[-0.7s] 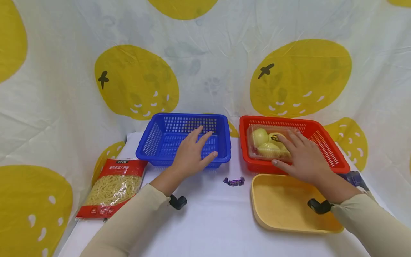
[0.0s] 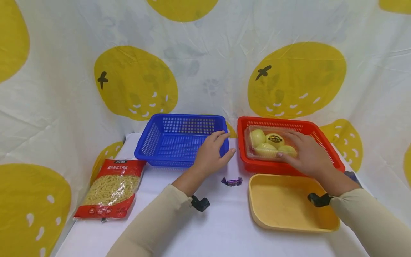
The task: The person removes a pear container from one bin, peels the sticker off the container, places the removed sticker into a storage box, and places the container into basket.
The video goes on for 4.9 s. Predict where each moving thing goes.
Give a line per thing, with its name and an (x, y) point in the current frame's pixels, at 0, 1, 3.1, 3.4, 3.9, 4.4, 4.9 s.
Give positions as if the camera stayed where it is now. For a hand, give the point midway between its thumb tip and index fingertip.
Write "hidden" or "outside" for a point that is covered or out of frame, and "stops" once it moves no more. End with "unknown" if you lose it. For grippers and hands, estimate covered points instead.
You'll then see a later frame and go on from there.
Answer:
left hand: (237, 142) (261, 149) (252, 150) stops
right hand: (283, 145) (300, 136) (298, 136) (296, 134) (297, 133) (299, 133) (299, 131)

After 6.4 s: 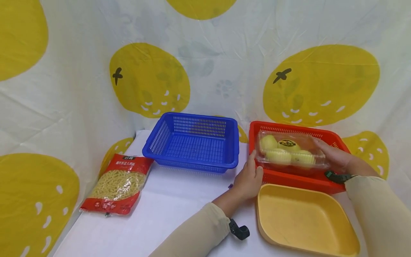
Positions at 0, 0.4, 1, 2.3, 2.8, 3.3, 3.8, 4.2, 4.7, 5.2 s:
clear plastic container of pears: (291, 150) (291, 150) (293, 147) (307, 146) (296, 147) (278, 159) (260, 168) (238, 174) (217, 181) (201, 190)
black and gold sticker: (288, 143) (288, 143) (290, 139) (306, 134) (295, 134) (276, 146) (260, 155) (240, 161) (218, 170) (202, 180)
left hand: (264, 158) (264, 157) (264, 158) (270, 150) (253, 150) (229, 157) (212, 166) (191, 173) (174, 182) (159, 188)
right hand: (314, 139) (315, 139) (316, 138) (336, 135) (333, 136) (318, 144) (303, 155) (281, 159) (258, 166) (242, 174)

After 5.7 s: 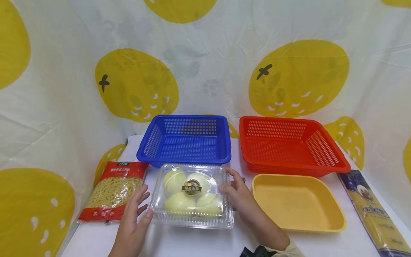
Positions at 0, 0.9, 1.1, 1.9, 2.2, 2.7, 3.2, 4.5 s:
clear plastic container of pears: (192, 196) (184, 200) stops
black and gold sticker: (191, 187) (184, 193) (184, 192) (184, 192) (184, 192) (184, 192) (181, 192) (186, 191)
right hand: (227, 178) (217, 183) (216, 182) (215, 181) (209, 178) (197, 193) (193, 196) (193, 189)

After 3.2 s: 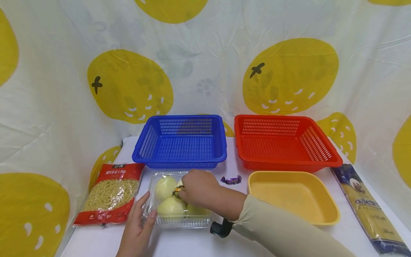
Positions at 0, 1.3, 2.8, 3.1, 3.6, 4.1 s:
black and gold sticker: (178, 191) (183, 190) (263, 189) (273, 190) (280, 197) (279, 197)
right hand: (190, 195) (190, 188) (270, 187) (280, 188) (286, 194) (273, 190)

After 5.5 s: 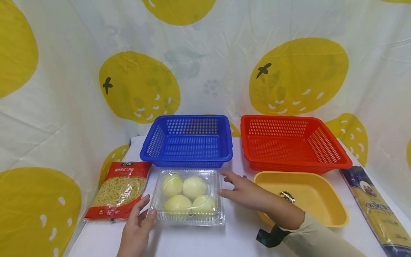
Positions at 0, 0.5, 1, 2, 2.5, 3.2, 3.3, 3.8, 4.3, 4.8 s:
clear plastic container of pears: (187, 198) (187, 198) (187, 198) (187, 198) (187, 198) (189, 195) (192, 192) (201, 169) (199, 138) (193, 136)
left hand: (155, 202) (149, 188) (143, 162) (148, 153) stops
right hand: (222, 182) (219, 180) (218, 181) (217, 181) (216, 182) (222, 175) (224, 172) (237, 150) (234, 122) (219, 121)

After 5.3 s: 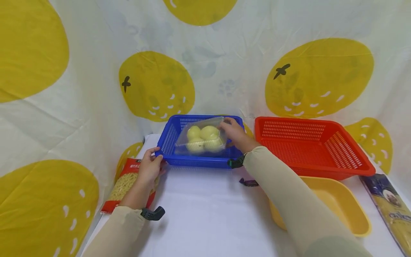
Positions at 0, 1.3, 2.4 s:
clear plastic container of pears: (203, 138) (193, 136) hidden

